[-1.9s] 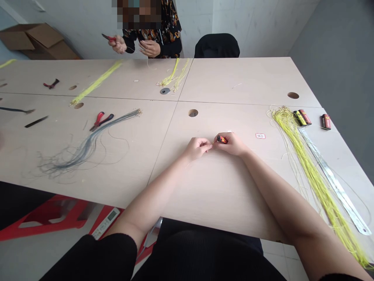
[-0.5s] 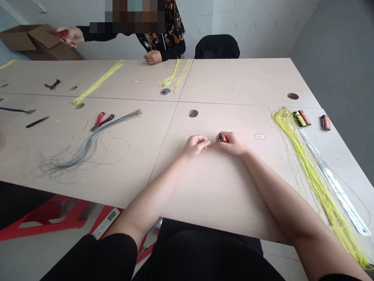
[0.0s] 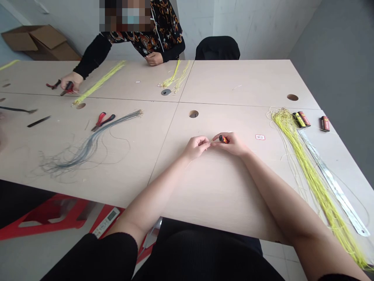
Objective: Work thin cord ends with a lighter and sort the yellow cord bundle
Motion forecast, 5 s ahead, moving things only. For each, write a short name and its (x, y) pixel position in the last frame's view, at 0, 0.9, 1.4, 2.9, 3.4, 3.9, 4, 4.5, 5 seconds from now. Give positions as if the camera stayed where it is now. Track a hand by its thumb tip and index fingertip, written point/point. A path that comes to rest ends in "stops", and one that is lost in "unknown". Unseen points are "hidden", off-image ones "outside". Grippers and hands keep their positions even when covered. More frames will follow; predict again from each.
red lighter: (224, 140) (223, 141) (223, 140) (228, 136) (232, 134) (228, 134) (227, 133) (213, 141) (216, 142)
single thin cord: (211, 142) (212, 145) (212, 145) (211, 141) (212, 136) stops
left hand: (211, 143)/(207, 148) (214, 147)/(209, 152) (213, 147)/(209, 151) (210, 140)/(207, 144) (212, 135)/(209, 140) (211, 135)/(209, 140) (210, 135)/(208, 139) (208, 133)/(206, 140) (209, 136)/(207, 143)
right hand: (214, 145)/(213, 144) (217, 145)/(218, 148) (218, 146)/(217, 148) (221, 139)/(214, 142) (218, 135)/(217, 140) (218, 135)/(219, 139) (218, 136)/(222, 140) (209, 143)/(215, 147) (212, 139)/(218, 152)

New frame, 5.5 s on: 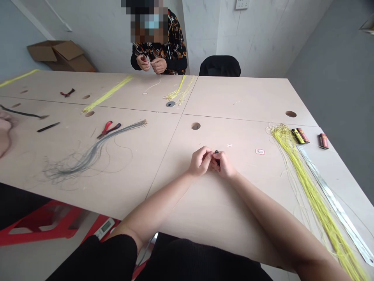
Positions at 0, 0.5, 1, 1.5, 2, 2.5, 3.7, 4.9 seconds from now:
red lighter: (217, 156) (217, 155) (221, 152) (227, 150) (227, 150) (227, 149) (226, 149) (233, 150)
single thin cord: (213, 152) (212, 151) (212, 151) (211, 150) (212, 149) (212, 149) (212, 149) (185, 156)
left hand: (213, 152)/(212, 158) (213, 151)/(211, 157) (212, 150)/(209, 157) (213, 151)/(207, 158) (213, 151)/(208, 158) (213, 150)/(209, 157) (214, 151)/(208, 158) (187, 149)/(180, 167)
right hand: (213, 155)/(217, 164) (211, 154)/(218, 162) (213, 152)/(220, 161) (213, 150)/(212, 152) (213, 149)/(213, 152) (215, 148)/(215, 150) (213, 149)/(213, 152) (225, 154)/(226, 157)

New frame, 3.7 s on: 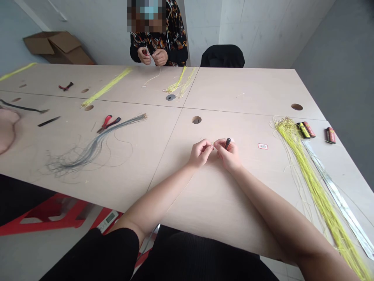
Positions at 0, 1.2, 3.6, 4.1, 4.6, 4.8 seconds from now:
red lighter: (227, 144) (235, 144) (244, 158) (240, 160) stops
grey cord bundle: (96, 139) (96, 139) hidden (96, 143) (102, 146) (103, 146)
single thin cord: (213, 143) (186, 150) hidden hidden hidden hidden
left hand: (215, 145)/(209, 152) (188, 144)/(181, 161) unknown
right hand: (215, 143)/(215, 146) (227, 148)/(227, 151) (231, 159)/(231, 162) (229, 161)/(229, 164) stops

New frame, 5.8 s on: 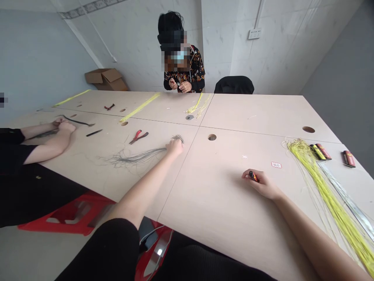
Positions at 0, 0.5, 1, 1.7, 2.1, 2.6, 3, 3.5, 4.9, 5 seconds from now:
grey cord bundle: (149, 152) (162, 152) (165, 151) (174, 169) (174, 170) (174, 171) (173, 172) (173, 174) (174, 176) (174, 178)
left hand: (182, 145)/(181, 146) (194, 151)/(192, 151) (163, 150)/(161, 151) (172, 175)/(170, 175) (150, 179)/(154, 178) (157, 194)/(152, 199) (140, 191)/(152, 187) (134, 198)/(141, 199) (167, 197)/(171, 200) (182, 198)/(186, 200)

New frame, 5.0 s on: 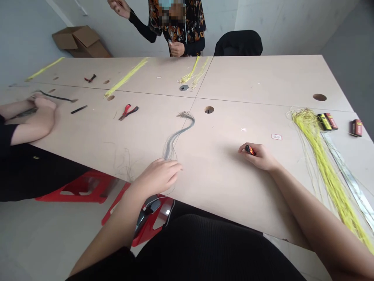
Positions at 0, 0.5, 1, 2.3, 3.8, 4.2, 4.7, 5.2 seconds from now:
red lighter: (250, 151) (246, 145) (239, 143) (243, 145) stops
left hand: (175, 172)/(181, 174) (208, 169)/(215, 164) (212, 163)/(211, 166) (212, 158)/(213, 160) stops
right hand: (243, 153)/(239, 154) (243, 148)/(238, 139) (241, 147)/(237, 134) (343, 136)/(334, 138) (326, 143)/(323, 146) (339, 137)/(336, 135) (335, 138)/(333, 139) (336, 137)/(332, 140)

